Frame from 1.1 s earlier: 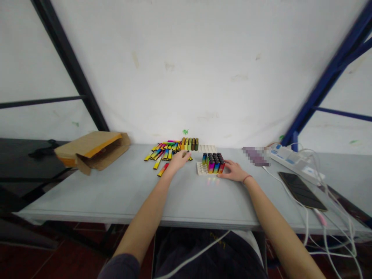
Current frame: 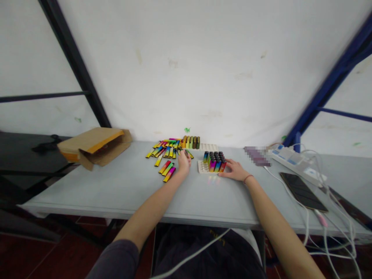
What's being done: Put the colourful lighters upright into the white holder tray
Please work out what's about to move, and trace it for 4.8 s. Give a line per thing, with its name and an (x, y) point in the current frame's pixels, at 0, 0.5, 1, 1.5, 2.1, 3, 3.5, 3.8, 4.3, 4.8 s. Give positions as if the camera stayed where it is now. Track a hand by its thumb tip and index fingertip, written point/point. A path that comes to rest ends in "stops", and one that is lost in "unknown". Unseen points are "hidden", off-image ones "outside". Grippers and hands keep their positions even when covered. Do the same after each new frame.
yellow gradient lighter: (187, 156) (187, 155) (192, 155) (205, 159) stops
magenta and yellow lighter: (170, 174) (170, 174) (170, 174) (170, 174) (172, 170) (176, 164) (189, 161) (191, 160) (194, 158) (193, 158)
left hand: (183, 150)/(187, 156) (184, 149)/(187, 156) (191, 147)/(193, 152) (206, 158)/(207, 156) (198, 160)/(201, 154) (179, 167)/(176, 164) (187, 165)/(190, 164) unknown

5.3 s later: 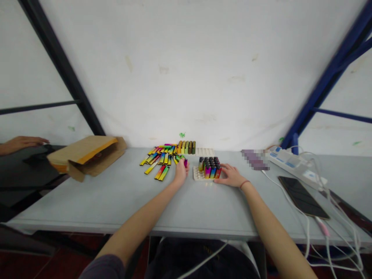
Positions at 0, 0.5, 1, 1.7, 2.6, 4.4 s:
magenta and yellow lighter: (185, 164) (184, 163) (192, 161) (200, 169) (200, 167) (202, 167)
green and yellow lighter: (163, 174) (163, 174) (163, 174) (163, 174) (163, 174) (190, 159)
left hand: (183, 157)/(186, 166) (182, 155)/(185, 164) (195, 160)/(195, 158) (202, 170)/(205, 166) (200, 167)/(201, 164) (189, 151)/(190, 162)

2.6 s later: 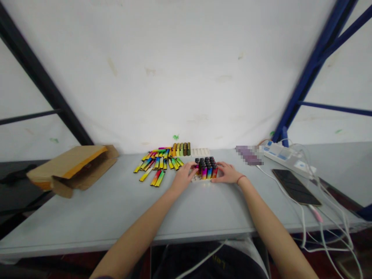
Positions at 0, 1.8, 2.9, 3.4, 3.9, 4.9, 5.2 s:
green and yellow lighter: (160, 178) (185, 162) (175, 165) (192, 165) (198, 172) stops
red and yellow lighter: (156, 177) (156, 177) (156, 177) (156, 177) (156, 177) (162, 179) (176, 165)
left hand: (197, 170)/(197, 166) (183, 154)/(186, 165) (170, 156)/(176, 165) (195, 164)/(195, 161) (200, 172)/(201, 167) (169, 170)/(164, 170) (180, 160)/(178, 164)

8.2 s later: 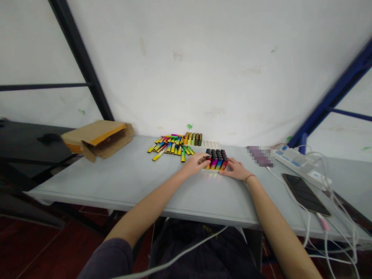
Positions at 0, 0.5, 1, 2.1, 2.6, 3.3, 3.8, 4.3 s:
yellow gradient lighter: (158, 156) (158, 156) (162, 152) (191, 150) (187, 153) (187, 151) (203, 152) (202, 155)
left hand: (210, 162)/(211, 158) (193, 152)/(195, 152) (168, 153)/(165, 151) (194, 145)/(193, 150) (186, 145)/(187, 155) (185, 144)/(188, 151) (205, 150)/(205, 148) (204, 151)/(205, 150)

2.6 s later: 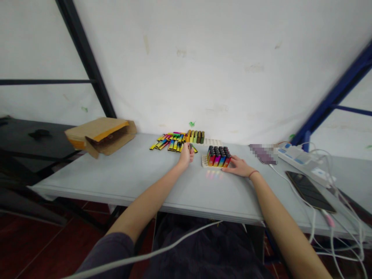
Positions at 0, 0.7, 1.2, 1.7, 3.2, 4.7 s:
yellow gradient lighter: (190, 149) (189, 147) (206, 148) (205, 151) stops
green and yellow lighter: (185, 152) (185, 152) (185, 152) (185, 152) (190, 146) (189, 145)
left hand: (188, 142)/(190, 152) (188, 141)/(190, 148) (207, 146)/(207, 145) (206, 148)/(207, 147) (189, 135)/(190, 148) (187, 136)/(191, 145)

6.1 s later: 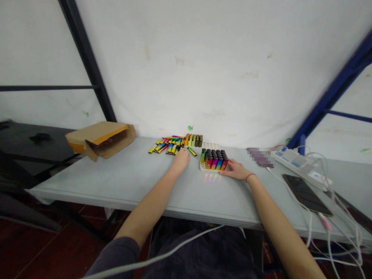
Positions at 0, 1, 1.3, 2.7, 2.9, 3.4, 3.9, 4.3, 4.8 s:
green and yellow lighter: (187, 151) (188, 149) (185, 148) (187, 151) (188, 151) (188, 151) (186, 151) (197, 148) (203, 158)
left hand: (189, 156)/(188, 155) (194, 150)/(190, 149) (188, 147)/(185, 145) (184, 142)/(187, 151) (185, 145)/(189, 151) (185, 145)/(189, 153) (183, 143)/(188, 149) (199, 146)/(201, 146) (204, 156)/(206, 154)

